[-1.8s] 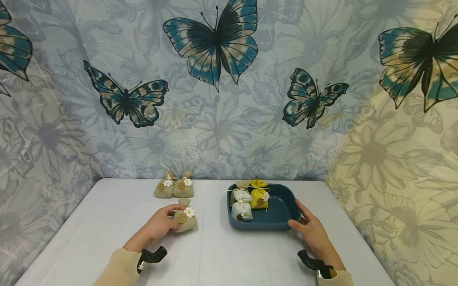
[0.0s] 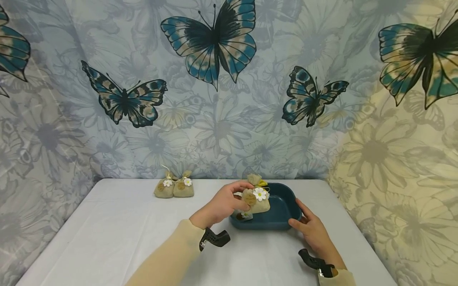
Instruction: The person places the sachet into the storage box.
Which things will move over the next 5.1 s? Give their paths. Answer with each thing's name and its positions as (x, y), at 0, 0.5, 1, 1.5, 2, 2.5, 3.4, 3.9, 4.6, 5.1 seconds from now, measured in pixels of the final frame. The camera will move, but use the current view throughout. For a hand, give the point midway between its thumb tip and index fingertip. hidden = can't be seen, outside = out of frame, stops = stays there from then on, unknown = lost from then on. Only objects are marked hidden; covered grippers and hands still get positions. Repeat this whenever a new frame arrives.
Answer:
beige burlap sachet with white flower: (255, 199) (264, 200) (266, 202) (266, 206) (265, 207) (266, 209) stops
left hand: (259, 199) (269, 201) (272, 203) (272, 207) (270, 209) (269, 211) (242, 197) (197, 184) (171, 185) (170, 186)

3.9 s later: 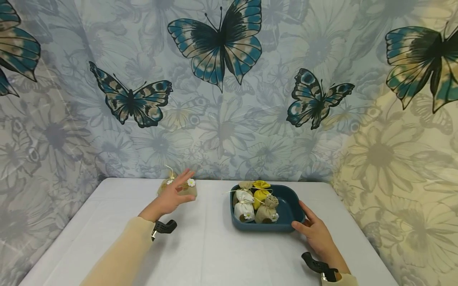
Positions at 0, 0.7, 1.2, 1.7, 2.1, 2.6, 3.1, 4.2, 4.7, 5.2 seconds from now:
beige burlap sachet with white flower: (165, 186) (165, 186) (168, 188) (168, 190) (168, 192) (168, 195) (169, 197) (172, 197) (178, 198) (189, 195)
left hand: (201, 185) (174, 185) (174, 187) (172, 188) (173, 194) (173, 194) (173, 198) (175, 198) (182, 199) (192, 195)

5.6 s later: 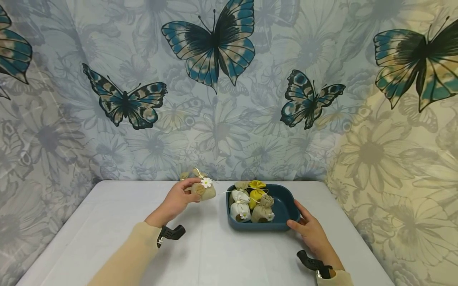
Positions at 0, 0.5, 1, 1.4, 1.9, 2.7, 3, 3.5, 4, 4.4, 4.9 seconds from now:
beige burlap sachet with white flower: (204, 189) (230, 184) (249, 185) (258, 186) (268, 188) (277, 196) stops
left hand: (207, 190) (233, 184) (252, 183) (262, 183) (273, 186) (282, 190) (279, 188) (269, 184) (234, 171) (211, 176) (181, 175)

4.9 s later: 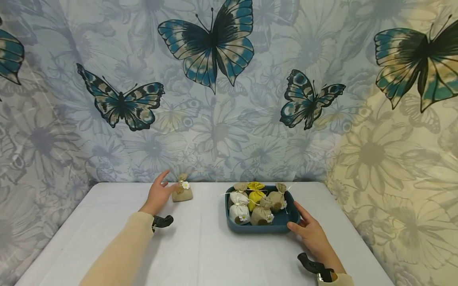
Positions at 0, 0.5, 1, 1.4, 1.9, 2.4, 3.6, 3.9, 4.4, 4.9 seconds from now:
beige burlap sachet with white flower: (182, 191) (182, 191) (182, 191) (183, 194) (186, 195) (190, 198) (196, 202) (194, 200) (208, 193) (228, 192)
left hand: (179, 177) (180, 182) (185, 189) (186, 193) (189, 195) (195, 198) (199, 202) (198, 199) (211, 192) (231, 192)

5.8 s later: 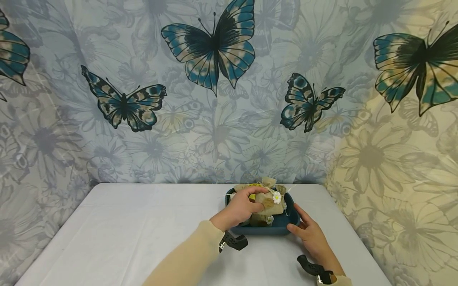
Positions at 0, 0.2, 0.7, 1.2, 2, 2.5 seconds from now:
beige burlap sachet with white flower: (270, 202) (274, 204) (282, 211) (280, 210) (284, 216) (281, 217)
left hand: (273, 201) (277, 202) (287, 211) (286, 210) (287, 213) (276, 214)

